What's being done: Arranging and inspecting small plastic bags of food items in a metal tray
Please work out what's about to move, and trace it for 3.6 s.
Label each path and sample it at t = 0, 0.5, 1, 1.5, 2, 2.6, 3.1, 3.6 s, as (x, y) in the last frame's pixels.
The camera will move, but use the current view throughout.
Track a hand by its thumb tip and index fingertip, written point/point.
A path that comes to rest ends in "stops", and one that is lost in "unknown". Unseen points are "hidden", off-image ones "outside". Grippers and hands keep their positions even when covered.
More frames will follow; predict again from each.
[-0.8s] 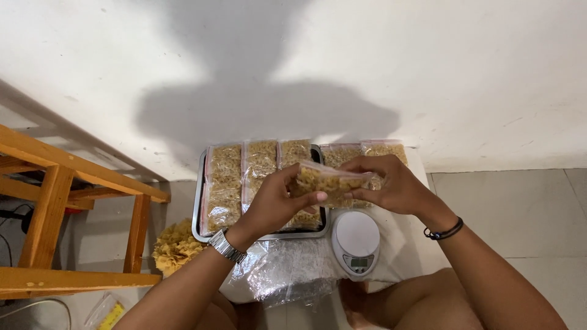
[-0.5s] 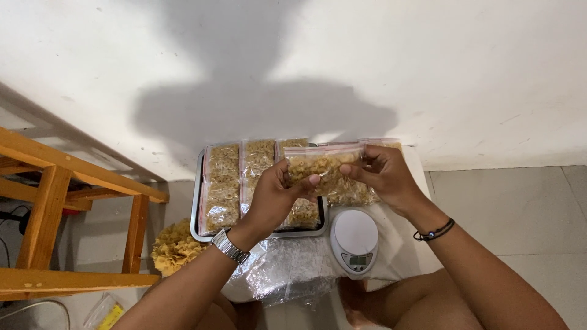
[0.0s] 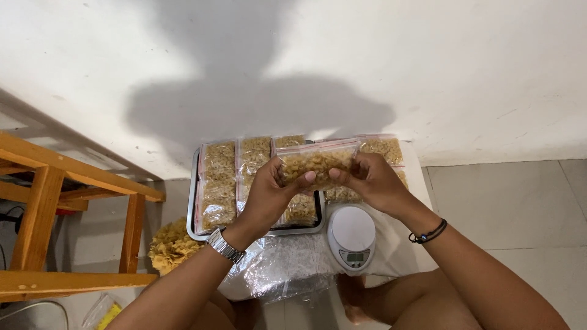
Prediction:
small zip bag of yellow food pieces: (316, 167) (317, 167) (303, 169) (304, 174) (311, 172) (318, 207) (320, 201) (315, 199)
left hand: (309, 175)/(301, 169) (308, 178)/(304, 166) (313, 181)/(310, 165) (302, 188)/(302, 170) (289, 188)/(289, 174) (323, 208)/(314, 192) (320, 195)/(313, 189) (318, 189)/(311, 184)
right hand: (330, 170)/(350, 181) (335, 171)/(356, 179) (316, 175)/(334, 181) (318, 190)/(329, 187) (328, 180)/(336, 179) (316, 211)/(345, 204) (330, 190)/(338, 201) (326, 191)/(330, 193)

